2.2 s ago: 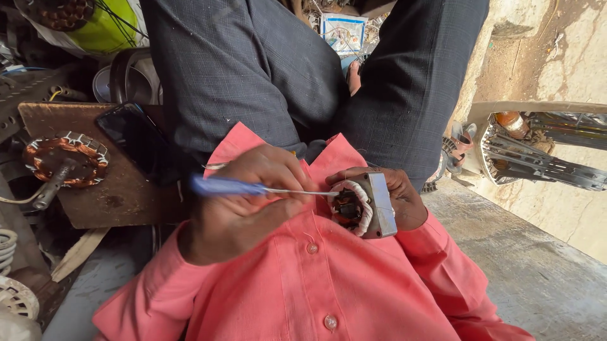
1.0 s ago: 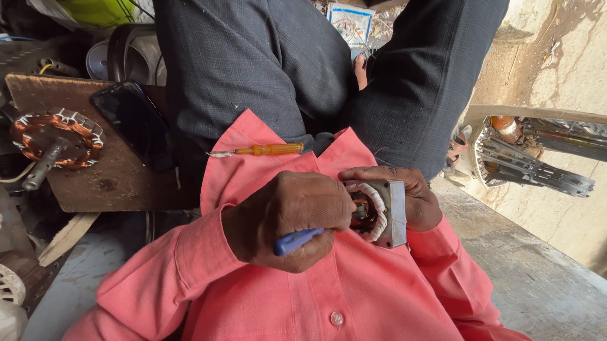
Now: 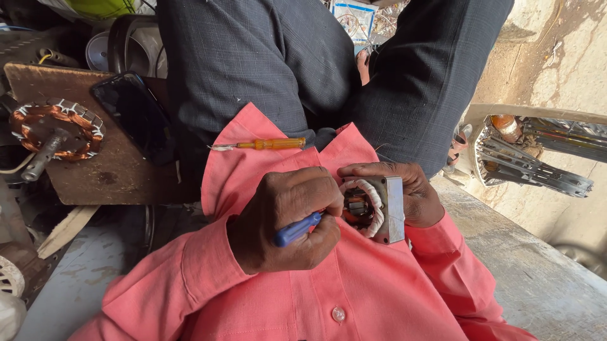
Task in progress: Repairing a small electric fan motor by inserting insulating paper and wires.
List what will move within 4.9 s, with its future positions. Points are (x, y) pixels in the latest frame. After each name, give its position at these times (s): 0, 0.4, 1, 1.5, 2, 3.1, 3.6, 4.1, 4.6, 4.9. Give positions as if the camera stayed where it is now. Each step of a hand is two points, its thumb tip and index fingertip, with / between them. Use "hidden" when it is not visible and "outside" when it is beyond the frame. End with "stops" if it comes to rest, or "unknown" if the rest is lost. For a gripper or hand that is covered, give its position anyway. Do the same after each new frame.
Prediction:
blue-handled screwdriver: (314, 220) (325, 222) (319, 228) (326, 225) (322, 229) (321, 230) (328, 237) (324, 234) (312, 254) (309, 241)
left hand: (321, 214)/(327, 215) (327, 213)/(332, 213) (326, 220)/(332, 221) (334, 217)/(341, 215) (330, 218)/(336, 219) (334, 224)/(337, 223) (334, 224)/(341, 224) (335, 226)/(343, 226) (327, 247)/(338, 236) (324, 233)/(319, 230)
right hand: (374, 203)/(355, 172) (375, 200)/(359, 173) (377, 200)/(354, 173) (369, 205)/(352, 169) (379, 197)/(355, 172) (387, 194)/(357, 170) (380, 193)/(355, 173) (381, 195)/(354, 173) (375, 203)/(348, 171) (372, 197)/(350, 173)

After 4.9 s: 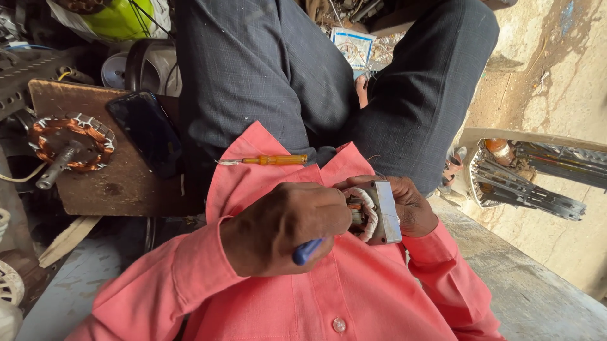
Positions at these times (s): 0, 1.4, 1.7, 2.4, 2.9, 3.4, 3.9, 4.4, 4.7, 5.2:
blue-handled screwdriver: (316, 243) (336, 226) (322, 239) (327, 236) (313, 239) (320, 225) (334, 239) (337, 239) (339, 230) (337, 243)
left hand: (330, 236)/(326, 233) (345, 224)/(353, 221) (332, 232)/(334, 230) (338, 227)/(336, 226) (324, 232)/(320, 231) (330, 223)/(329, 222) (338, 234)/(345, 230) (342, 232)/(348, 226) (347, 224)/(345, 225) (344, 236)/(348, 229)
right hand: (374, 206)/(353, 183) (384, 201)/(358, 180) (384, 202)/(358, 180) (376, 205)/(356, 182) (373, 203)/(353, 178) (371, 206)/(352, 181) (388, 210)/(357, 185) (387, 209)/(358, 184) (380, 211)/(360, 183) (373, 212)/(356, 185)

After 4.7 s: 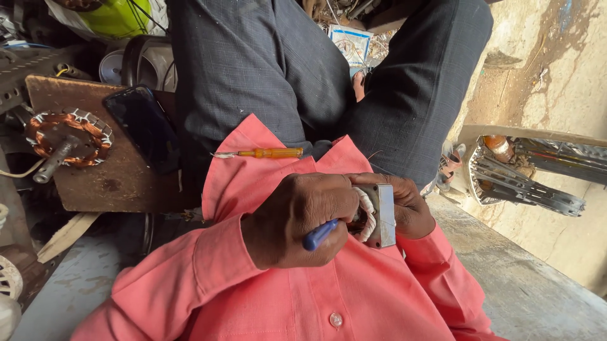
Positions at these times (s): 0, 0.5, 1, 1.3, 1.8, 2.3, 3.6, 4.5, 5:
blue-handled screwdriver: (332, 225) (330, 238) (321, 218) (309, 208) (328, 222) (333, 229) (327, 248) (323, 230) (319, 228)
left hand: (340, 220)/(338, 220) (337, 231)/(340, 224) (323, 211)/(321, 211) (321, 209)/(322, 209) (339, 220)/(341, 217) (342, 220)/(346, 224) (340, 233)/(350, 229) (335, 224)/(334, 224) (331, 222)/(331, 220)

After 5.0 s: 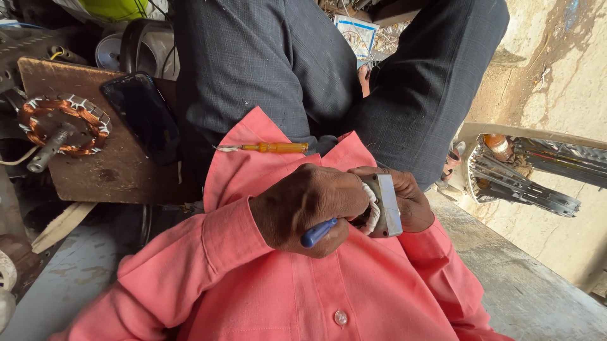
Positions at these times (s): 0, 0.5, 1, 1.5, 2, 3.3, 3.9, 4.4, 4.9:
blue-handled screwdriver: (330, 224) (327, 222) (334, 224) (335, 222) (334, 230) (345, 232) (274, 174) (338, 229) (342, 230)
left hand: (342, 219)/(343, 217) (332, 215)/(332, 215) (345, 217)/(347, 217) (345, 218)/(348, 217) (340, 215)/(366, 210) (349, 220)/(337, 219) (287, 171)/(293, 180) (358, 223)/(366, 212) (353, 230)/(370, 209)
right hand: (390, 202)/(357, 175) (374, 203)/(357, 175) (376, 207)/(363, 175) (375, 225)/(364, 175) (379, 235)/(358, 182) (381, 220)/(355, 186) (389, 245)/(366, 185) (378, 234)/(363, 182) (375, 221)/(366, 176)

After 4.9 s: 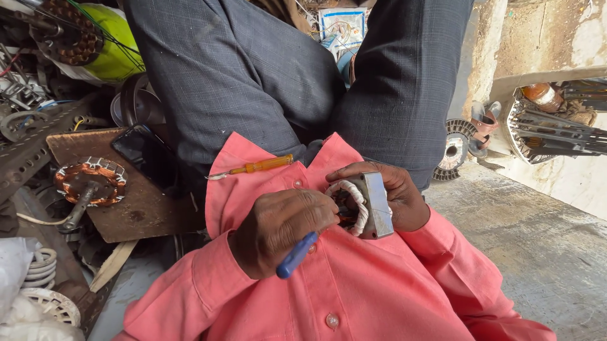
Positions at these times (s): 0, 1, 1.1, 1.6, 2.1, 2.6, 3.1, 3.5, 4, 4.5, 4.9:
blue-handled screwdriver: (310, 240) (308, 231) (300, 229) (326, 231) (316, 237) (322, 228) (320, 235) (306, 241) (300, 249) (309, 236) (313, 252)
left hand: (325, 237)/(332, 215) (327, 219)/(328, 207) (331, 221)/(329, 211) (334, 219)/(339, 210) (326, 224)/(331, 218) (334, 217)/(334, 208) (329, 221)/(330, 216) (317, 228)/(308, 227) (307, 240)/(300, 237) (320, 233)/(314, 229) (325, 233)/(331, 232)
right hand: (354, 222)/(340, 178) (363, 208)/(344, 174) (365, 209)/(344, 173) (376, 199)/(347, 177) (365, 218)/(343, 176) (373, 208)/(347, 175) (370, 208)/(343, 177) (360, 218)/(339, 178) (358, 225)/(336, 181) (357, 219)/(339, 179) (359, 225)/(339, 177)

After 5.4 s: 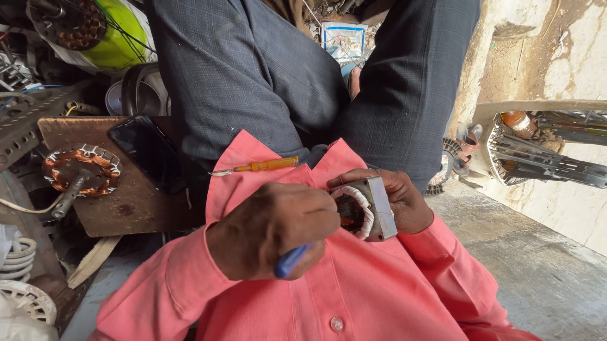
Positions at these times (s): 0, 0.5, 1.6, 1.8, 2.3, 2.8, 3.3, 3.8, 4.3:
blue-handled screwdriver: (303, 249) (318, 238) (323, 242) (325, 244) (326, 251) (322, 237) (325, 238) (326, 246) (330, 245)
left hand: (320, 241)/(317, 236) (331, 229)/(325, 225) (332, 228)/(341, 222) (336, 227)/(325, 229) (338, 238)/(333, 233) (336, 231)/(327, 226) (332, 224)/(320, 225) (329, 233)/(319, 232) (331, 233)/(323, 230)
right hand: (362, 227)/(340, 182) (366, 220)/(343, 181) (364, 221)/(341, 187) (369, 219)/(340, 190) (380, 221)/(340, 194) (369, 214)/(344, 188) (360, 223)/(339, 187) (359, 212)/(334, 192) (364, 212)/(339, 189)

